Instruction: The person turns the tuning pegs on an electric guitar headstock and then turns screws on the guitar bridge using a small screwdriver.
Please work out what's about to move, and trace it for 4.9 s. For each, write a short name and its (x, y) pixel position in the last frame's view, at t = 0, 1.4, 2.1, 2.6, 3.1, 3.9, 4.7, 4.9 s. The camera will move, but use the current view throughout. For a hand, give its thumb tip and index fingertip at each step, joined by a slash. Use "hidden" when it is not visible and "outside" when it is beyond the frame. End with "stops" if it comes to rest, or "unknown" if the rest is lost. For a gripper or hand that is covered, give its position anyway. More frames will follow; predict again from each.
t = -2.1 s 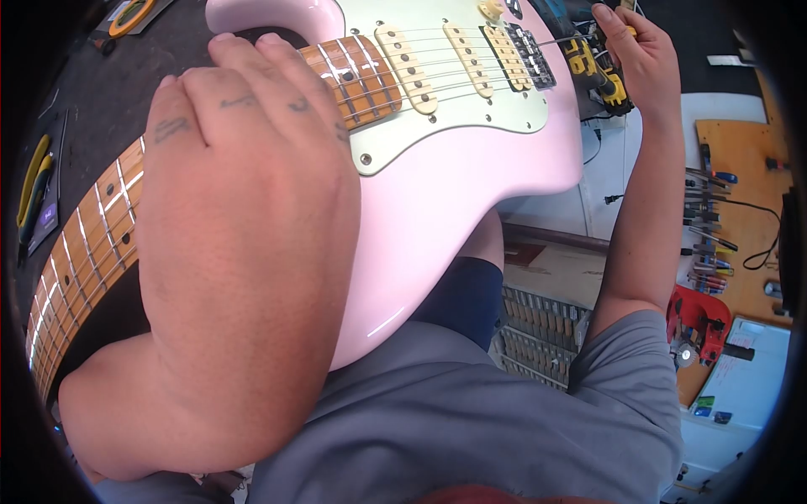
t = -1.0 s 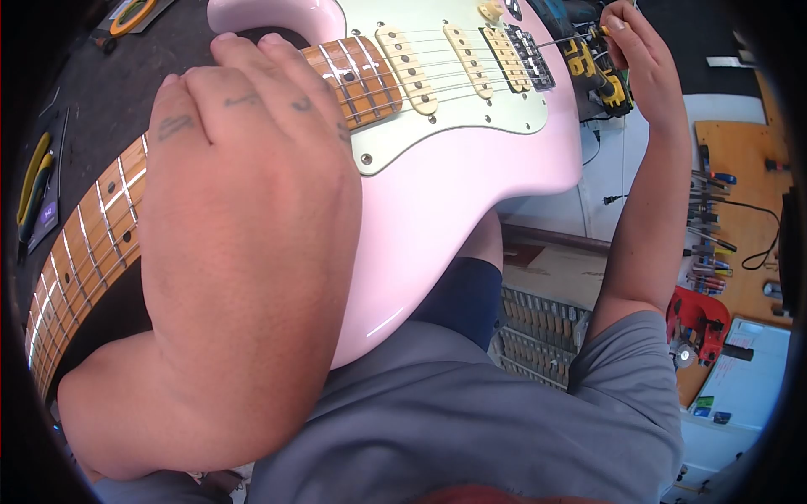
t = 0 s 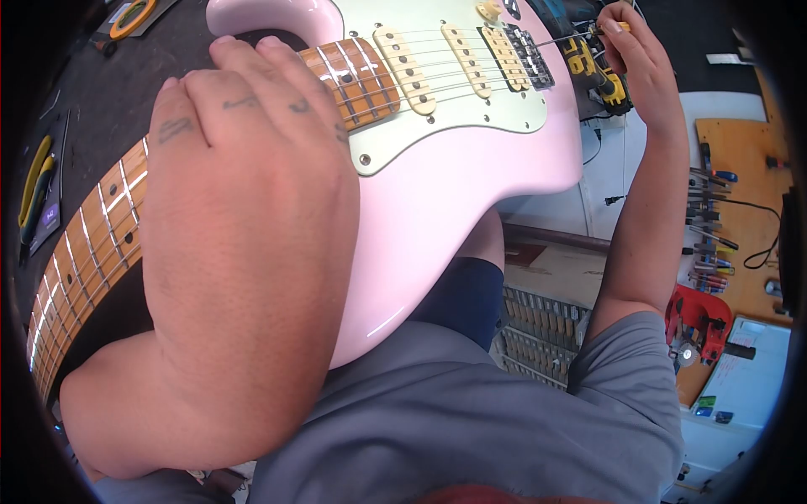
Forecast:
right hand: (600, 12)/(612, 38) (612, 36)/(602, 34) (612, 40)/(611, 38) (616, 37)/(604, 23) (631, 22)/(612, 11) (633, 38)/(626, 23) (628, 28)/(623, 13) (635, 32)/(626, 11)

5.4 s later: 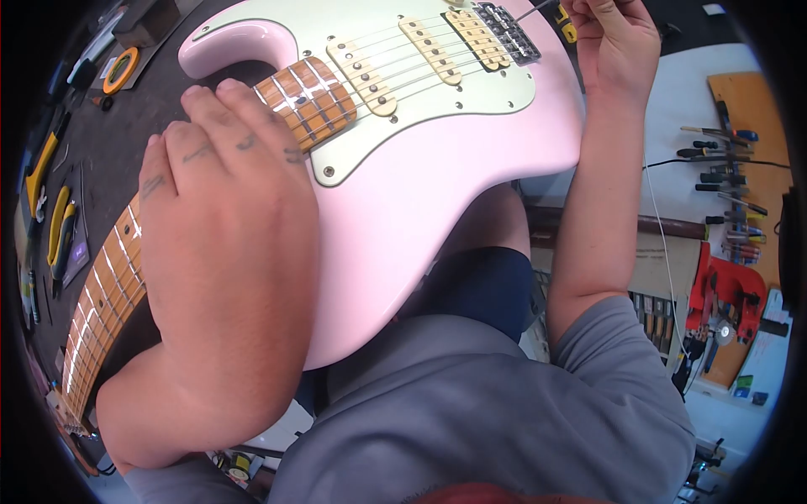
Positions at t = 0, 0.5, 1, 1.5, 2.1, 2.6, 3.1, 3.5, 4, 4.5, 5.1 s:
pink electric guitar: (373, 130) (373, 129) (373, 129) (374, 129) (372, 131) (372, 130) (372, 130) (373, 130) (374, 129) (374, 130) (355, 135)
small yellow-handled screwdriver: (542, 6) (543, 7) (536, 5) (529, 5) (531, 4) (540, 4) (538, 5) (539, 7) (552, 10) (567, 10) (568, 9)

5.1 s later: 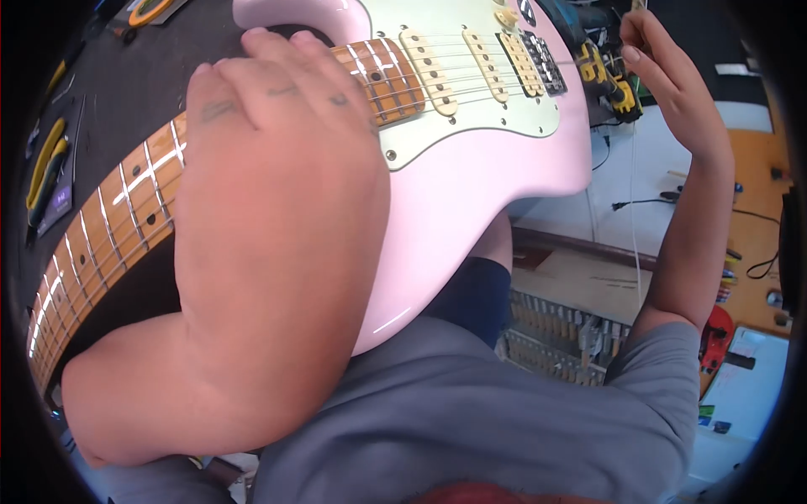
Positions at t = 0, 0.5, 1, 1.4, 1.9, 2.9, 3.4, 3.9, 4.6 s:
pink electric guitar: (431, 126) (413, 130) stops
small yellow-handled screwdriver: (608, 59) (612, 66) (611, 65) (612, 64) (612, 71) (614, 80) (611, 75) (613, 85) (621, 87)
right hand: (621, 43)/(627, 51) (635, 78)/(635, 65) (634, 62)/(629, 40) (637, 76)/(638, 68) (634, 69)/(634, 49) (631, 92)/(630, 68) (629, 81)/(627, 66) (625, 80)/(629, 78) (631, 94)/(632, 88)

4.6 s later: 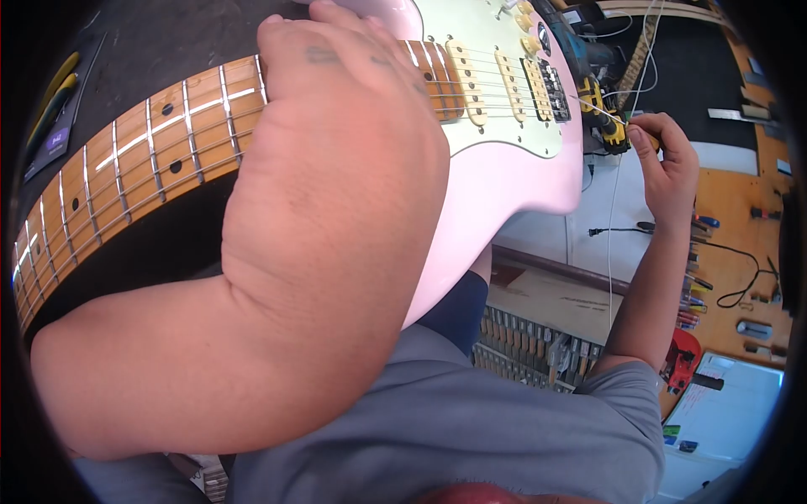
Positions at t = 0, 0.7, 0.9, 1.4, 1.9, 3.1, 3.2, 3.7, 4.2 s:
right hand: (630, 130)/(632, 125) (624, 128)/(626, 123) (625, 129)/(626, 126) (626, 127)/(627, 122) (626, 126)/(626, 121) (633, 125)/(633, 134) (633, 123)/(631, 135) (637, 109)/(634, 121) (636, 105)/(638, 118)

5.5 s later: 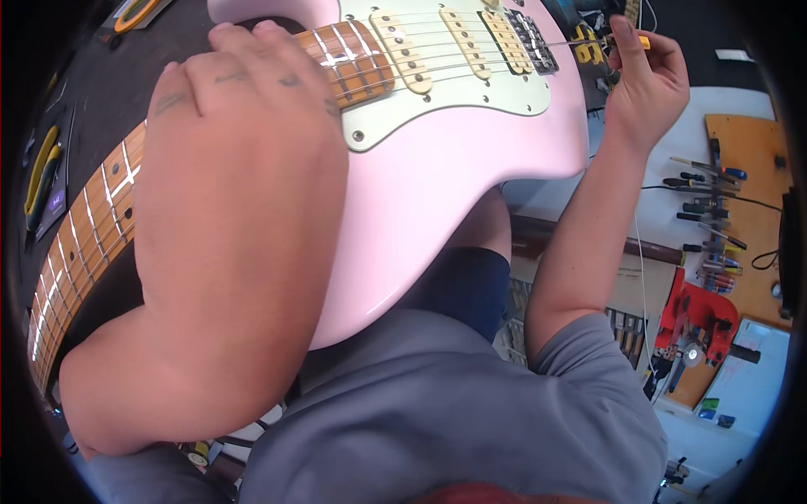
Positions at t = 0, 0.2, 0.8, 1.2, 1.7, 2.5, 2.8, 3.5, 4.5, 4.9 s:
left hand: (235, 115)/(256, 27) (232, 111)/(252, 30) (231, 105)/(254, 27) (229, 103)/(253, 26) (238, 103)/(265, 23) (238, 117)/(246, 40) (240, 107)/(252, 30) (237, 103)/(259, 23) (238, 98)/(261, 23) unknown
right hand: (629, 28)/(629, 26) (636, 31)/(626, 12) (632, 35)/(634, 15) (632, 36)/(639, 12) (633, 33)/(637, 17) (637, 51)/(637, 30) (636, 41)/(638, 21) (638, 42)/(644, 25) (637, 38)/(635, 19) (641, 33)/(638, 17)

